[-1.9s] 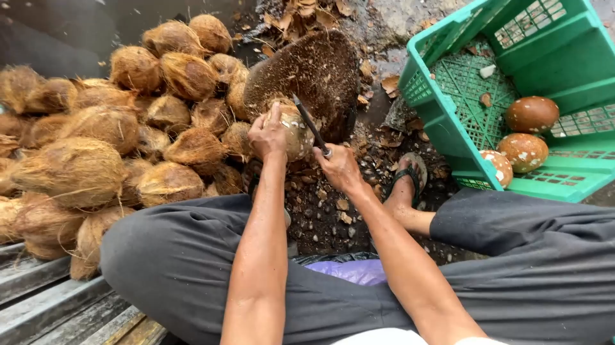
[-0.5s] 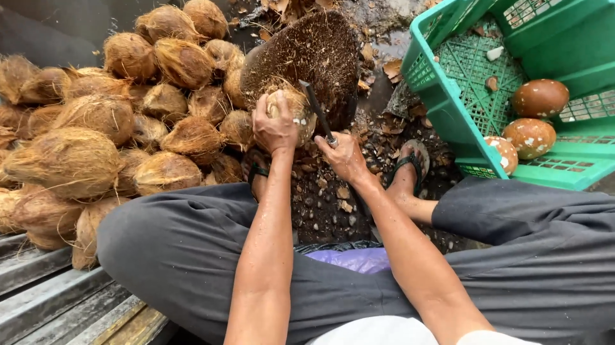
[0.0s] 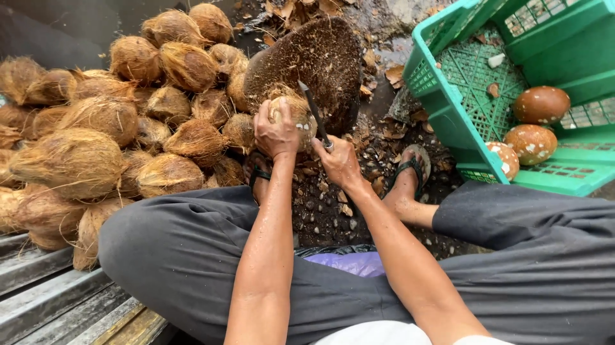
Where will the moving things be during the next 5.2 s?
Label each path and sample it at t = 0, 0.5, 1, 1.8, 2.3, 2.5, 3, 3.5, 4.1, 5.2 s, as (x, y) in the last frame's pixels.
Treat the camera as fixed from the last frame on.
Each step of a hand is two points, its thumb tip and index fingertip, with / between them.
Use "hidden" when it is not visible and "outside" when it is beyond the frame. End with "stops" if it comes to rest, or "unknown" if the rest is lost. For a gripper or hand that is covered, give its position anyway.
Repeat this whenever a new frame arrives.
dark metal cleaver: (315, 115) (318, 119) (316, 126) (317, 120) (316, 121) (322, 107) (329, 102) (322, 114) (320, 114) (319, 124)
left hand: (280, 101)/(277, 102) (278, 109)/(280, 107) (284, 104)/(273, 102) (290, 113)/(275, 115) (286, 99)/(273, 107) (283, 106)/(285, 111) (284, 104)/(274, 109) (293, 108)/(272, 115) (285, 104)/(269, 108) (264, 102)/(267, 118)
right hand: (312, 140)/(324, 158) (314, 147)/(321, 161) (314, 152)/(321, 163) (316, 143)/(328, 163) (318, 139)/(331, 159) (319, 132)/(331, 155) (320, 133)/(327, 155) (318, 141)/(324, 158) (319, 141)/(324, 159) (314, 156)/(329, 169)

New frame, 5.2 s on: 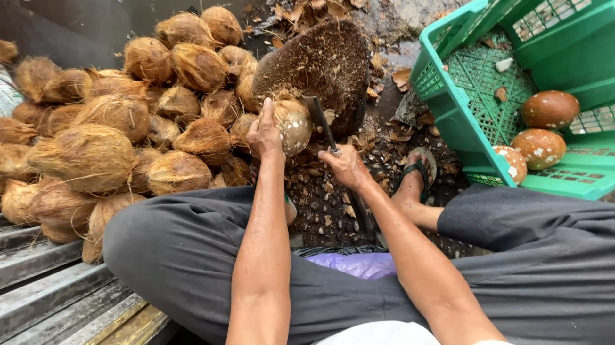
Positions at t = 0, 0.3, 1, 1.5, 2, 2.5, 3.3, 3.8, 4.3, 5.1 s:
partly shelled coconut: (286, 127) (294, 127) (294, 127) (292, 127) (290, 127) (292, 126) (296, 127) (297, 130) (300, 131) (295, 134)
dark metal cleaver: (323, 123) (331, 112) (325, 110) (330, 121) (321, 121) (327, 124) (323, 113) (323, 110) (343, 90) (340, 105)
left hand: (270, 100)/(273, 117) (283, 97)/(281, 113) (280, 97)/(279, 113) (277, 99)/(277, 116) (287, 99)/(274, 115) (288, 92)/(275, 111) (284, 96)/(281, 108) (291, 100)/(285, 110) (291, 100)/(285, 110) (292, 104)/(283, 117)
right hand: (318, 154)/(332, 167) (325, 140)/(333, 157) (321, 143)/(327, 160) (327, 149)/(330, 158) (317, 151)/(329, 162) (331, 166)/(327, 163) (323, 142)/(330, 160) (322, 138)/(330, 158) (331, 121)/(335, 148) (334, 134)/(345, 154)

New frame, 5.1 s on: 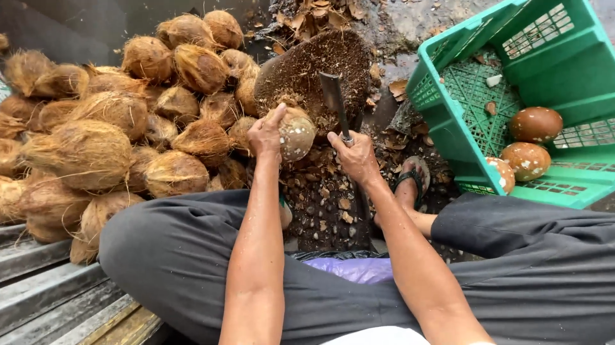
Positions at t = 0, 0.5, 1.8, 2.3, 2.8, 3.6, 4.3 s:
dark metal cleaver: (337, 105) (344, 102) (319, 121) (336, 113) (316, 122) (318, 113) (327, 117)
left hand: (289, 102)/(279, 116) (286, 101)/(281, 115) (281, 100)/(280, 108) (279, 98)/(282, 108) (279, 102)/(281, 111) (276, 102)/(277, 113) (272, 102)/(269, 119)
right hand: (330, 134)/(340, 153) (325, 133)/(330, 155) (319, 144)/(330, 163) (329, 142)/(336, 158) (318, 142)/(329, 161) (322, 141)/(329, 160) (321, 144)/(331, 155)

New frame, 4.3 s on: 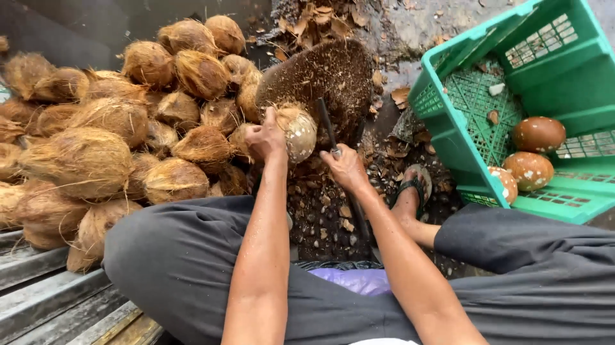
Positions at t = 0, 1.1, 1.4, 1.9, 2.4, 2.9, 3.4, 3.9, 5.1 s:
dark metal cleaver: (328, 126) (312, 119) (336, 99) (314, 120) (336, 113) (341, 109) (330, 116) (311, 124) (335, 114)
left hand: (272, 111)/(269, 127) (270, 107)/(267, 111) (271, 107)/(266, 111) (274, 115)/(266, 117) (273, 116)/(268, 116) (275, 117)/(264, 117) (280, 114)/(260, 120) (277, 113)/(251, 116) (291, 111)/(279, 119)
right hand: (321, 153)/(331, 163) (314, 143)/(323, 161) (324, 132)/(331, 154) (319, 144)/(328, 163) (323, 144)/(329, 163) (321, 144)/(326, 159) (321, 149)/(327, 164) (312, 150)/(322, 168) (325, 146)/(331, 167)

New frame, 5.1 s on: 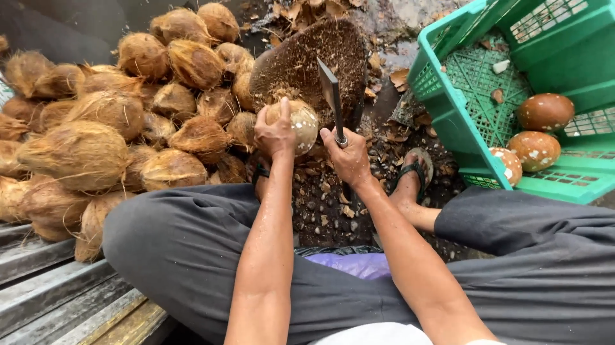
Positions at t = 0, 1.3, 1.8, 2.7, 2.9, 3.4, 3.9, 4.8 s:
dark metal cleaver: (332, 99) (333, 93) (329, 125) (310, 113) (314, 97) (328, 124) (320, 114) (323, 119)
left hand: (288, 97)/(277, 105) (278, 103)/(276, 111) (277, 109)/(277, 115) (279, 100)/(274, 106) (281, 101)/(276, 108) (303, 107)/(283, 110) (285, 95)/(281, 102) (284, 99)/(284, 102)
right hand: (322, 132)/(329, 153) (326, 128)/(334, 146) (323, 134)/(326, 154) (315, 134)/(325, 152) (313, 130)/(325, 149) (325, 147)/(335, 163) (325, 141)/(335, 159) (326, 140)/(335, 158)

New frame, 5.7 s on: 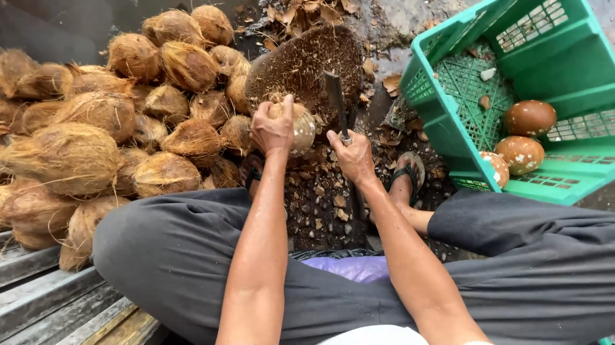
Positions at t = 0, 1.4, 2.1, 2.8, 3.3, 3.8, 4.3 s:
partly shelled coconut: (289, 129) (289, 127) (285, 130) (288, 143) (291, 136) (291, 130) (293, 131)
dark metal cleaver: (337, 103) (321, 100) (328, 121) (329, 122) (328, 113) (321, 113) (316, 126)
left hand: (287, 96)/(278, 105) (286, 104)/(276, 107) (289, 102)/(267, 116) (310, 135)/(266, 115) (281, 107)/(276, 116) (271, 107)/(275, 110) (282, 102)/(276, 108)
right hand: (330, 131)/(334, 150) (318, 134)/(326, 152) (325, 149)/(333, 162) (328, 150)/(336, 158) (323, 142)/(333, 157) (320, 140)/(331, 159) (316, 149)/(325, 164)

